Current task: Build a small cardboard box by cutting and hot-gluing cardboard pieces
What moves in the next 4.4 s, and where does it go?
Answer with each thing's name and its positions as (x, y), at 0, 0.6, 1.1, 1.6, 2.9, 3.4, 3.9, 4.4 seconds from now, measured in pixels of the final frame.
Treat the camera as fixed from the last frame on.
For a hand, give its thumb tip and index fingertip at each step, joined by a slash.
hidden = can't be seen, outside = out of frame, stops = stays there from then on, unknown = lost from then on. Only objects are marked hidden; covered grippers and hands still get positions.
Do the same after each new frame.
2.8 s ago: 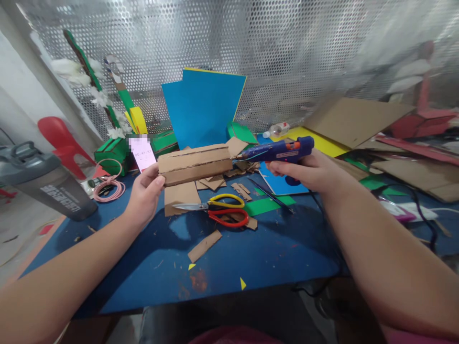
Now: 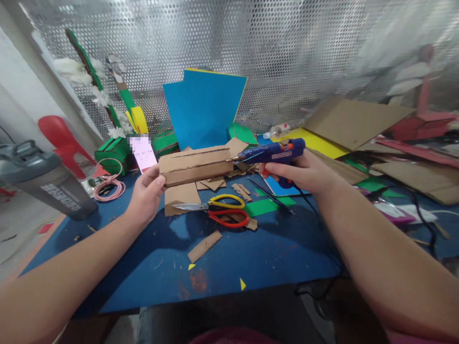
folded brown cardboard piece: (196, 165) (194, 163) (203, 173) (204, 175) (205, 176) (204, 174) (203, 173) (205, 176)
blue hot glue gun: (275, 155) (290, 144) (261, 166) (268, 165) (261, 175) (267, 170) (268, 167) (261, 174)
left hand: (167, 174)/(173, 167) (163, 171)/(171, 168) (176, 178)/(180, 170) (179, 186)/(179, 169) (180, 187)/(181, 168) (177, 184)/(178, 168) (175, 181)/(178, 167) (178, 184)/(181, 169)
right hand: (256, 168)/(262, 171) (268, 157)/(270, 163) (240, 183)/(249, 181) (247, 181)/(254, 180) (239, 194)/(248, 188) (244, 188)/(254, 187) (247, 183)/(256, 183) (239, 188)/(248, 185)

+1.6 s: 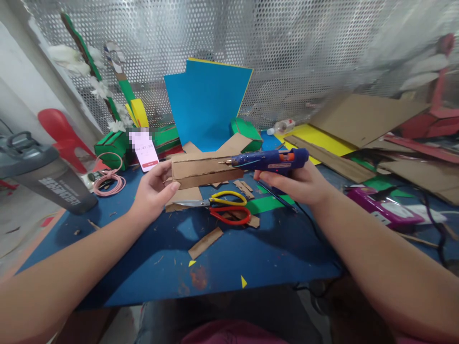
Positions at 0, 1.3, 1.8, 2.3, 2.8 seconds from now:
blue hot glue gun: (274, 161) (265, 171) (272, 166) (273, 163) (266, 170)
right hand: (250, 177)/(257, 177) (242, 190)/(251, 185) (248, 185)/(258, 183) (251, 179)/(259, 180) (242, 185)/(252, 181)

